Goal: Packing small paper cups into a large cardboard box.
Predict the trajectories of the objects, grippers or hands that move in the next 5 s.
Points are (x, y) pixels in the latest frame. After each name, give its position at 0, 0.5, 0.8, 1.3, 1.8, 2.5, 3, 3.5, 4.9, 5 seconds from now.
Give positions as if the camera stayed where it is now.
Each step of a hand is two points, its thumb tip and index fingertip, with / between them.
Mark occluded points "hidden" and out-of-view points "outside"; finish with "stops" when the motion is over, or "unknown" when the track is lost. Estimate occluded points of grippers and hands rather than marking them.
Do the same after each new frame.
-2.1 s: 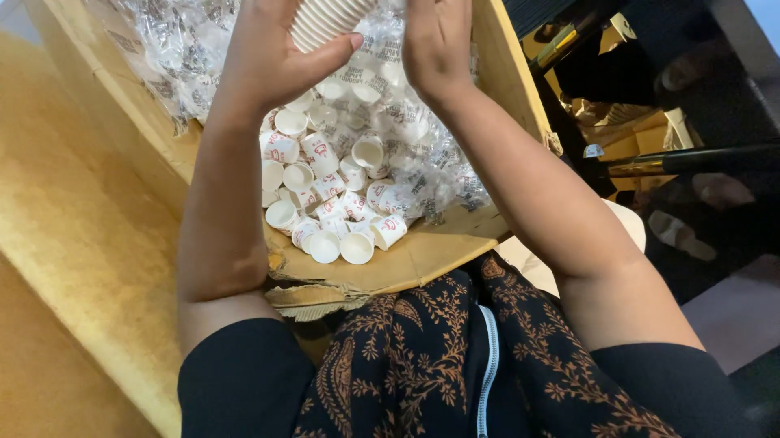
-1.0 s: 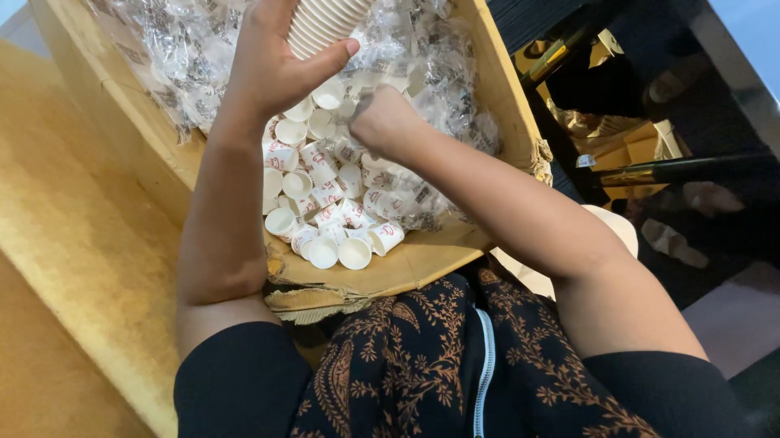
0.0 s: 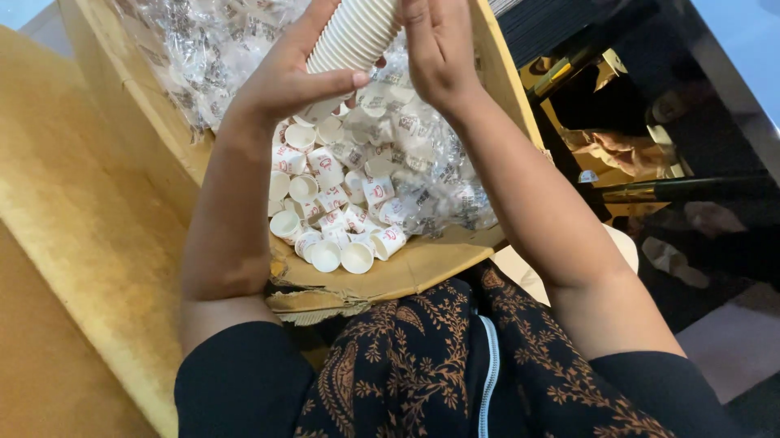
tall stack of white paper cups: (351, 39) (333, 15) (383, 23) (388, 36) (361, 28) (364, 54) (350, 46) (372, 38) (399, 10) (406, 14)
white paper cup with red print: hidden hidden hidden hidden hidden hidden hidden hidden (434, 10) outside
left hand: (363, 80)/outside (343, 47)/outside (367, 74)/outside (372, 87)/outside (358, 55)/outside (368, 76)/(361, 37) (357, 68)/(348, 31) (358, 74)/(350, 15) (373, 77)/outside (376, 83)/outside

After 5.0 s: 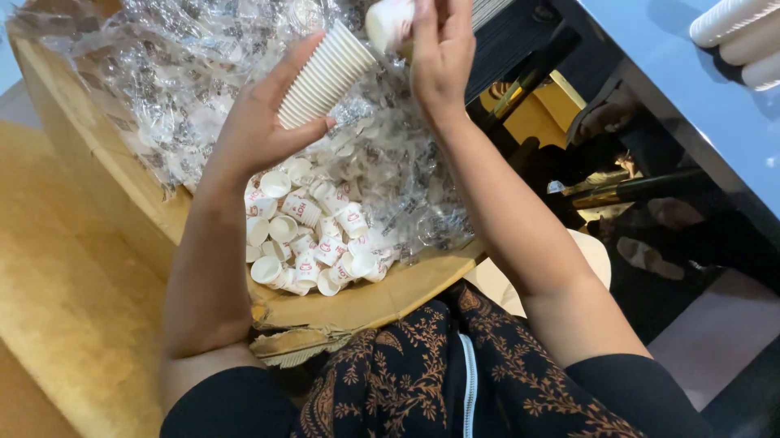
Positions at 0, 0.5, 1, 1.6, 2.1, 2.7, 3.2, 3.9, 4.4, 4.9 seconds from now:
tall stack of white paper cups: (323, 79) (327, 80) (301, 55) (599, 114) outside outside outside stops
left hand: (328, 126)/(315, 35) (334, 125)/(313, 43) (320, 108)/(267, 23) (613, 90)/(586, 45) (729, 107)/(721, 114) (284, 139)/(279, 121) (234, 148)/(230, 127) (317, 158)/(308, 152) (341, 157)/(332, 138) (331, 111)/(312, 82)
right hand: (408, 10)/(399, 0) (434, 15)/outside (335, 155)/(324, 127) (563, 131)/(602, 76) (733, 134)/(779, 132) (722, 106)/(755, 102) (650, 102)/(683, 86) (355, 217)/(338, 211) (343, 102)/(347, 95) (336, 104)/(326, 116)

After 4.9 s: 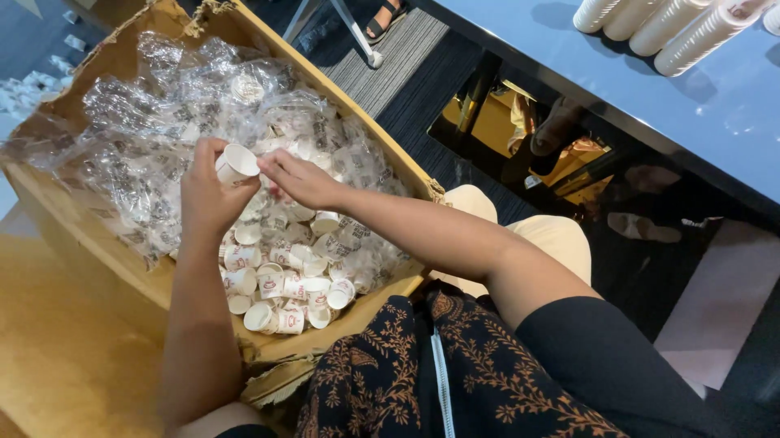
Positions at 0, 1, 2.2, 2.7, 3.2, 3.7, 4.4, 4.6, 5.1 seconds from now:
short stack of white paper cups: (236, 164) (181, 172) (211, 176) (102, 215) (202, 191) (237, 217) (167, 202) (182, 200) (175, 205)
white paper cup with red print: hidden hidden hidden hidden (292, 175) (269, 184) hidden hidden hidden
left hand: (257, 173)/(231, 151) (214, 172)/(188, 154) (248, 179)/(217, 159) (130, 202)/(101, 191) (239, 188)/(202, 165) (272, 218)/(221, 160) (207, 198)/(170, 180) (218, 199)/(178, 180) (215, 203)/(167, 184)
right hand: (261, 164)/(260, 174) (261, 161)/(259, 159) (269, 165)/(258, 152) (305, 225)/(298, 218) (290, 173)/(283, 175) (261, 172)/(272, 177) (266, 211)/(285, 205) (288, 228)/(291, 220) (272, 277)/(232, 255)

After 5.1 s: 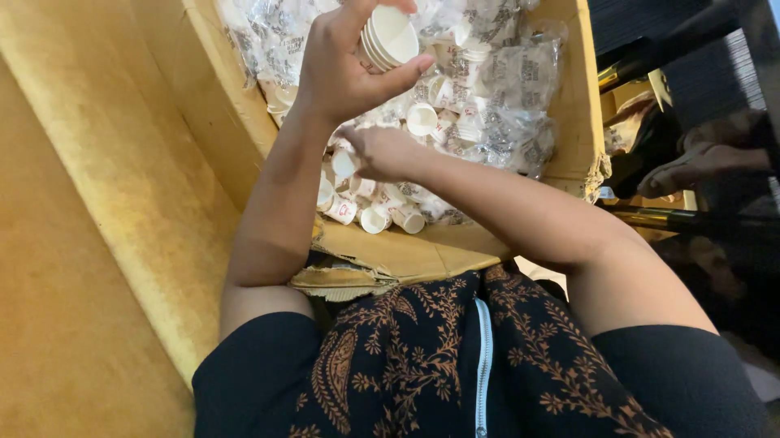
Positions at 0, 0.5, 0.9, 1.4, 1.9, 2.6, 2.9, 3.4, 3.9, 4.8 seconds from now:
short stack of white paper cups: (389, 40) (356, 47) (335, 51) (302, 2) (348, 35) (367, 35) (366, 41) (356, 41) (361, 44) (364, 23)
right hand: (360, 174)/(338, 130) (356, 212)/(340, 204) (377, 44)/(380, 7) (355, 170)/(342, 164) (387, 77)/(396, 65) (400, 47)/(403, 23) (403, 150)/(380, 108) (406, 128)/(403, 115) (416, 132)/(425, 114) (391, 127)/(386, 107)

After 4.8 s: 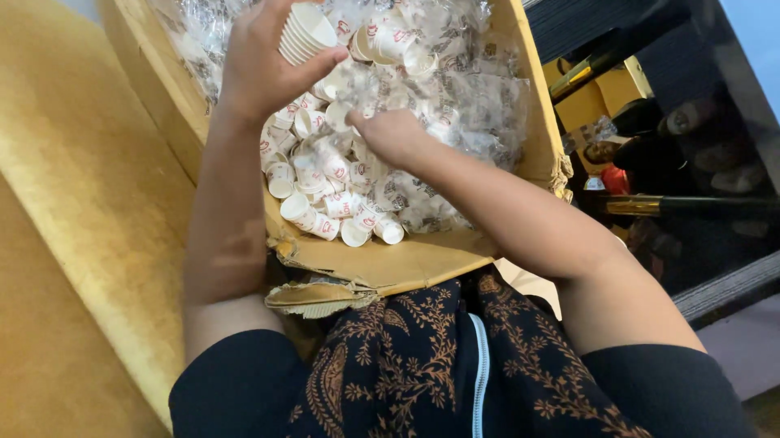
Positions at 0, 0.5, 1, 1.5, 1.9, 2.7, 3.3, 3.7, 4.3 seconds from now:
short stack of white paper cups: (306, 35) (303, 49) (269, 18) (306, 37) (332, 64) (314, 44) (295, 14) (316, 33) (330, 56)
left hand: (334, 51)/(305, 0) (343, 74)/(321, 16) (319, 32)/outside (342, 50)/outside (356, 97)/(351, 23) (348, 71)/(327, 10) (322, 33)/outside (346, 53)/outside (358, 88)/(357, 18)
right hand: (359, 133)/(352, 113) (362, 50)/(400, 26) (367, 75)/(369, 71) (371, 104)/(379, 69) (347, 63)/(336, 12) (383, 61)/(397, 38) (363, 140)/(358, 109) outside/(397, 2) (362, 42)/(359, 53)

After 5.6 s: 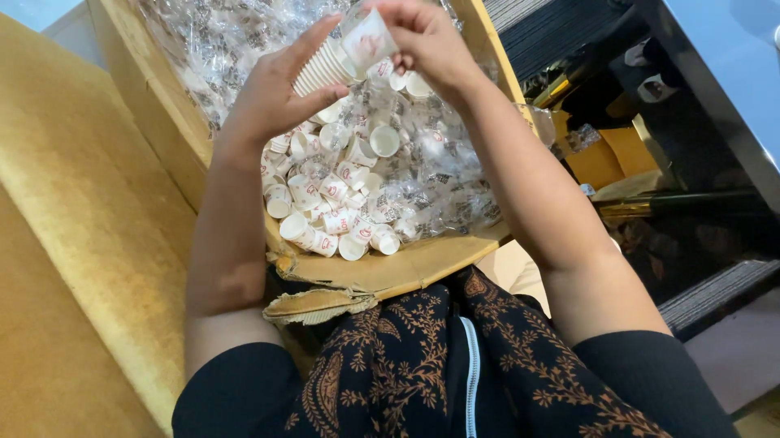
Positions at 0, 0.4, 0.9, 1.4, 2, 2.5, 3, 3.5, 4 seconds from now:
short stack of white paper cups: (322, 71) (315, 56) (316, 57) (325, 87) (301, 44) (316, 54) (318, 56) (312, 49) (318, 62)
left hand: (348, 98)/(336, 18) (344, 88)/(336, 34) (337, 76)/(319, 17) (346, 103)/(332, 24) (332, 70)/(311, 4) (337, 78)/(317, 18) (344, 83)/(325, 16) (336, 77)/(319, 5) (335, 83)/(320, 15)
right hand: (376, 36)/(364, 22) (355, 70)/(354, 65) (396, 186)/(392, 174) (369, 67)/(352, 45) (361, 98)/(356, 92) (377, 135)/(377, 129) (363, 44)/(370, 51) (360, 85)/(354, 77) (384, 21)/(386, 38)

